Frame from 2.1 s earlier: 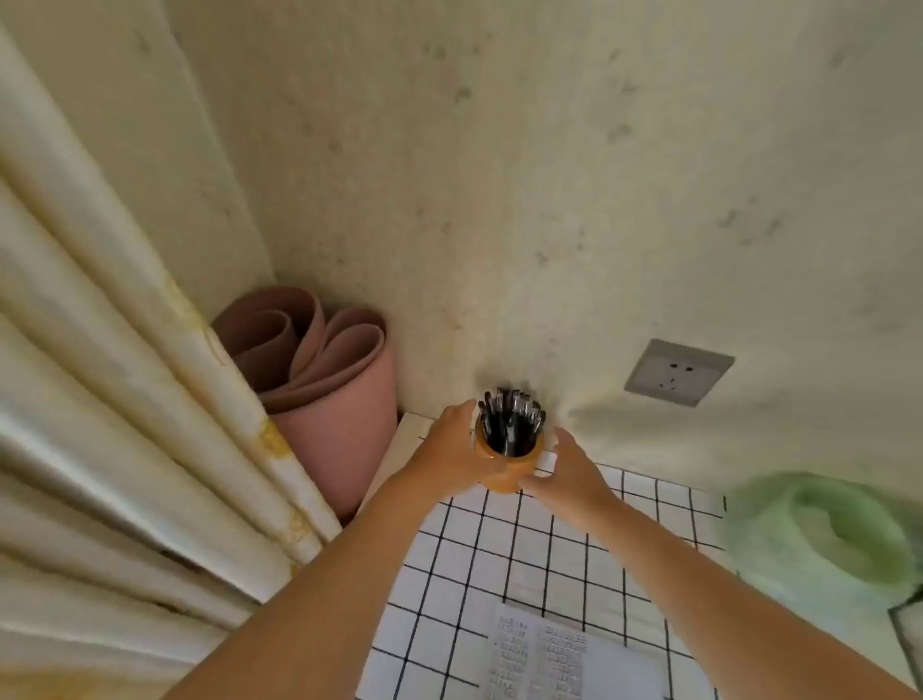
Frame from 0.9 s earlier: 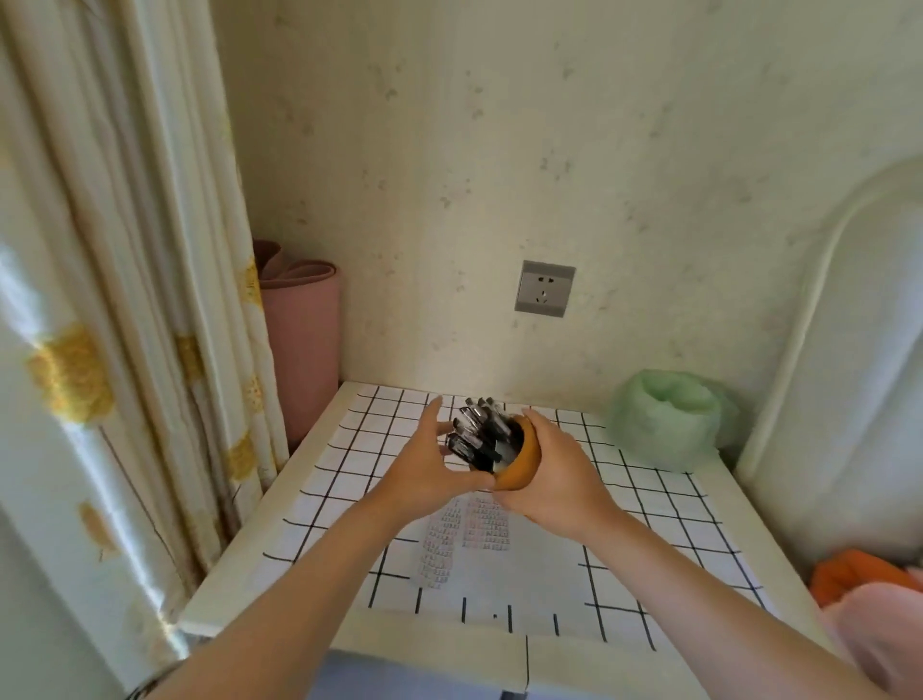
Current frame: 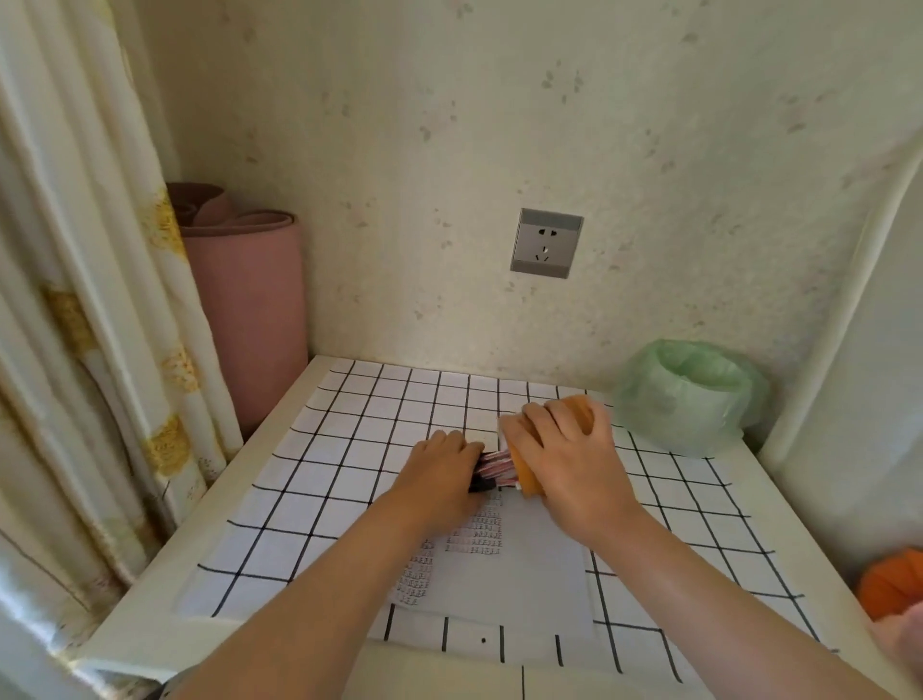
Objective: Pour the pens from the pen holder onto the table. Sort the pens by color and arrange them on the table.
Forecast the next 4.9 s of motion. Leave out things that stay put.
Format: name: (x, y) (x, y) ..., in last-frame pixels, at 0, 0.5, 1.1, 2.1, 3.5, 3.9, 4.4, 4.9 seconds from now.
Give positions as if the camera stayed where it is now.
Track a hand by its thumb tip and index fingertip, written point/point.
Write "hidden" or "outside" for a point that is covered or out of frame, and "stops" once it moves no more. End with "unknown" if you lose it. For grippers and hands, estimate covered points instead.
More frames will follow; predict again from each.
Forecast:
orange pen holder: (548, 445) (620, 441) (563, 413) (396, 364) (395, 356) stops
bunch of pens: (483, 471) (499, 484) (496, 502) (496, 502) (477, 490) (468, 480) (511, 435) (501, 440)
sheet of paper with writing: (493, 563) (493, 563) (493, 563) (493, 563) (493, 563) (493, 563) (493, 563) (527, 546)
left hand: (492, 487)/(485, 444) (529, 518)/(512, 429) (530, 448)/(515, 384) (381, 346)/(365, 328) (471, 543)/(478, 464) (473, 542)/(467, 437) (482, 525)/(480, 482) (519, 510)/(517, 510)
right hand: (561, 492)/(517, 427) (635, 486)/(579, 418) (548, 459)/(574, 373) (367, 374)/(407, 328) (515, 526)/(473, 448) (500, 493)/(481, 453) (544, 461)/(530, 435) (538, 463)/(520, 438)

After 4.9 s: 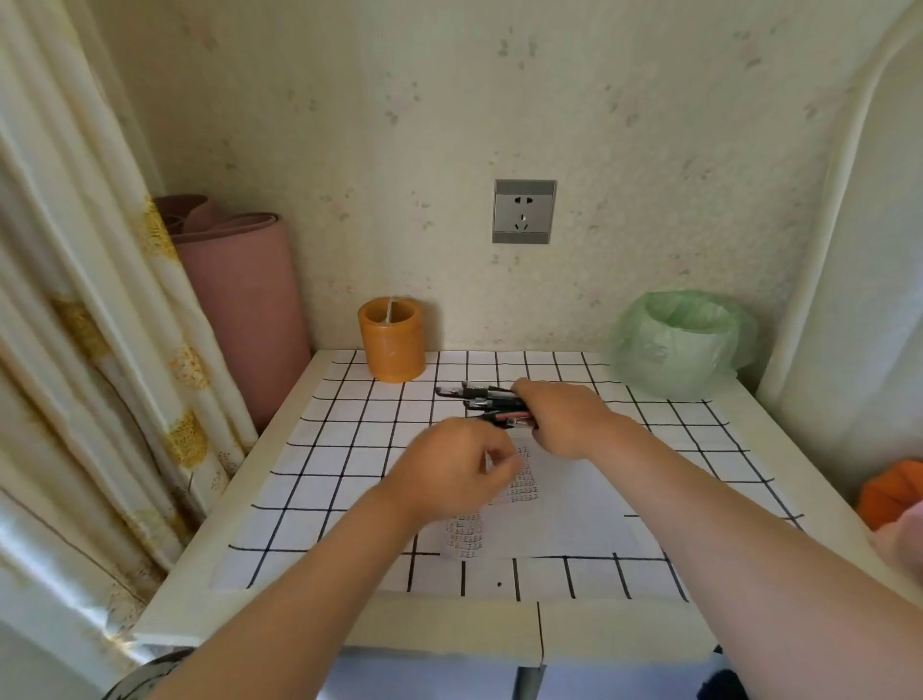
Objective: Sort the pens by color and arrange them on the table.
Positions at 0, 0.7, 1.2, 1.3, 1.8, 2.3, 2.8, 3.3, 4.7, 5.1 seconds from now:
bunch of pens: (502, 406) (365, 479) (377, 488) (378, 485) (363, 490) (364, 486) (355, 486) (328, 465) stops
red pen with black grip: hidden hidden hidden hidden hidden (432, 414) (404, 422) (511, 407) (514, 434) (539, 424)
sheet of paper with writing: (537, 501) (502, 493) stops
left hand: (519, 460)/(518, 462) (341, 469)/(336, 491) (385, 474)/(372, 438) (400, 494)/(387, 425) (356, 466)/(353, 445) (400, 502)/(361, 415) (384, 508)/(355, 414) (467, 476)/(457, 430) (472, 427)/(475, 428) (461, 423)/(463, 423)
right hand: (538, 422)/(518, 400) (389, 465)/(358, 439) (414, 494)/(395, 433) (416, 491)/(401, 439) (393, 493)/(380, 482) (447, 421)/(432, 412) (407, 430)/(380, 424) (503, 438)/(492, 420) (482, 430)/(481, 434) (520, 418)/(503, 404)

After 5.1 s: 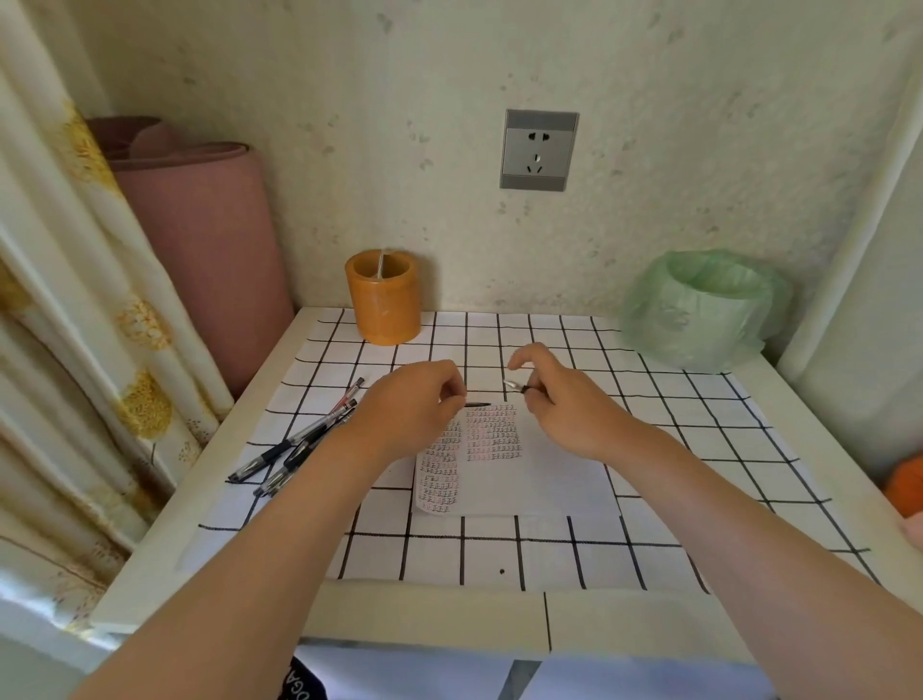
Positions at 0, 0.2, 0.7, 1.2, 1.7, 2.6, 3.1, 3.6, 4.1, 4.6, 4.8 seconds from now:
red pen with black grip: (548, 395) (542, 422) (553, 392) (528, 443) (522, 446) (531, 449) (527, 452) (528, 453) (544, 417) (531, 391) (521, 405)
left hand: (461, 393)/(463, 393) (449, 410)/(454, 407) (464, 462)/(474, 412) (464, 459)/(471, 416) (473, 454)/(471, 415) (473, 454)/(471, 414) (475, 454)/(471, 416) (474, 455)/(470, 415) (458, 445)/(459, 408) (441, 401)/(450, 399) (442, 399)/(450, 400)
right hand: (528, 389)/(509, 373) (529, 396)/(495, 388) (521, 403)/(502, 395) (482, 462)/(489, 456) (482, 467)/(490, 462) (483, 469)/(496, 466) (481, 471)/(492, 467) (484, 472)/(493, 467) (501, 417)/(489, 411) (528, 390)/(514, 366) (507, 411)/(497, 396)

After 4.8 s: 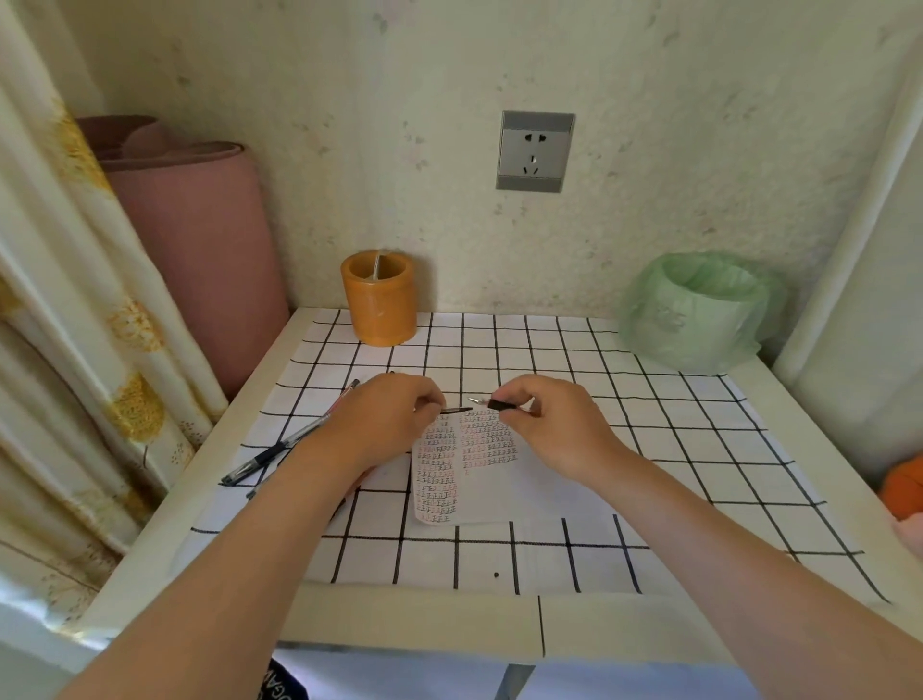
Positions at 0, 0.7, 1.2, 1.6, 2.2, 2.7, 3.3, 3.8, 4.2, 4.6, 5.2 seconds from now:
red pen with black grip: (516, 407) (516, 421) (506, 425) (470, 384) (473, 374) (504, 366) (530, 366) (553, 367) stops
clear pen with black grip: hidden hidden hidden hidden hidden (319, 404) (426, 379) (428, 397) (460, 428) (487, 437) (503, 411)
left hand: (437, 401)/(446, 402) (482, 430)/(482, 441) (473, 431)/(475, 437) (391, 376)/(398, 366) (300, 426)/(316, 422) (309, 403)/(320, 400) (407, 392)/(428, 381) (401, 417)/(404, 399) (434, 434)/(438, 426) (467, 439)/(467, 430) (436, 425)/(438, 415)
right hand: (502, 413)/(492, 398) (463, 455)/(515, 441) (466, 450)/(492, 436) (505, 391)/(483, 383) (506, 383)/(488, 367) (527, 377)/(511, 361) (525, 347)/(516, 319) (442, 392)/(432, 383) (464, 435)/(450, 435) (478, 436)/(476, 441) (500, 407)/(475, 392)

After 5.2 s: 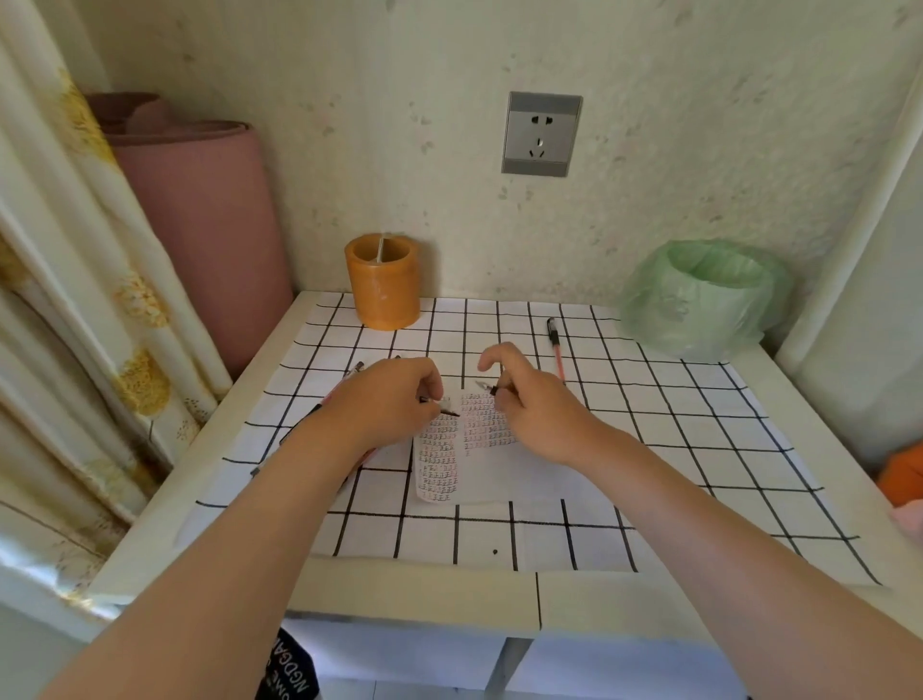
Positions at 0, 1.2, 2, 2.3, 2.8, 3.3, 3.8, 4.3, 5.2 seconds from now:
clear pen with black grip: (505, 394) (530, 423) (530, 428) (531, 427) (531, 425) (532, 427) (547, 407) (537, 403) (513, 387)
left hand: (438, 407)/(440, 397) (473, 435)/(470, 406) (478, 437)/(470, 406) (479, 436)/(471, 407) (478, 436)/(472, 406) (479, 436)/(471, 406) (471, 428)/(468, 405) (452, 413)/(453, 400) (462, 379)/(471, 384)
right hand: (502, 390)/(478, 375) (483, 444)/(491, 441) (481, 450)/(493, 447) (482, 449)/(494, 448) (481, 448)/(493, 446) (480, 452)/(490, 450) (492, 421)/(497, 417) (526, 391)/(497, 370) (509, 387)/(495, 379)

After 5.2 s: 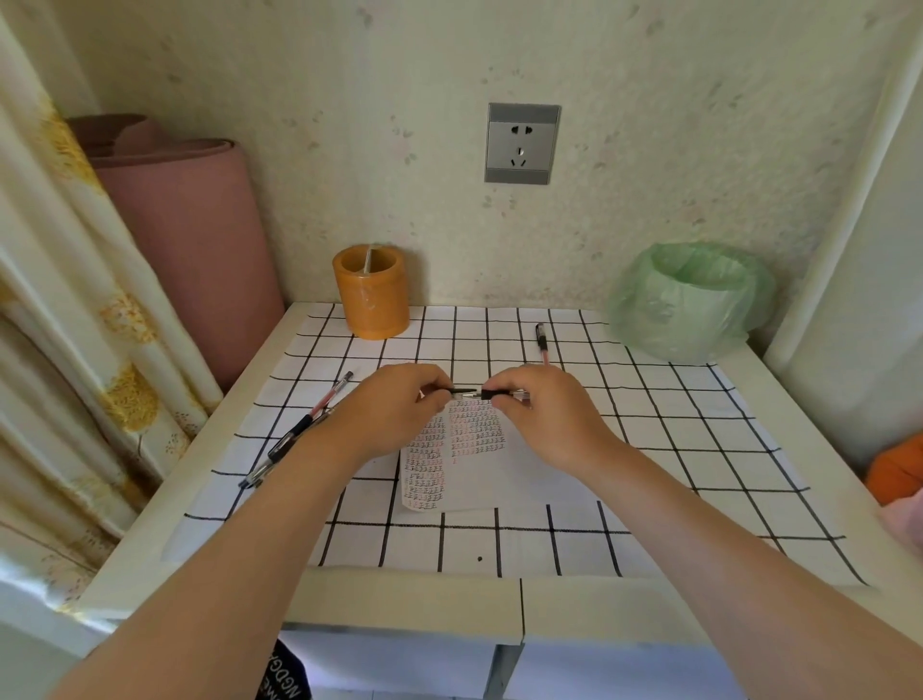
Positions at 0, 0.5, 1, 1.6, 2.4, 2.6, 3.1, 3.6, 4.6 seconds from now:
clear pen with black grip: (498, 394) (494, 400) (557, 409) (628, 354) (673, 248) hidden hidden hidden hidden
red pen with black grip: hidden hidden hidden hidden hidden hidden hidden (339, 468) (401, 406)
left hand: (446, 387)/(456, 392) (458, 400)/(466, 411) (537, 416)/(531, 431) (581, 334)/(585, 348) (565, 378)/(551, 342) (568, 371)/(550, 336) (477, 363)/(472, 342) (338, 467)/(325, 460) (384, 412)/(391, 401)
right hand: (494, 394)/(479, 386) (490, 403)/(476, 389) (496, 426)/(553, 433) (626, 357)/(616, 351) (681, 264)/(666, 262) (669, 249)/(662, 237) (504, 312)/(492, 313) (336, 469)/(339, 460) (408, 409)/(398, 395)

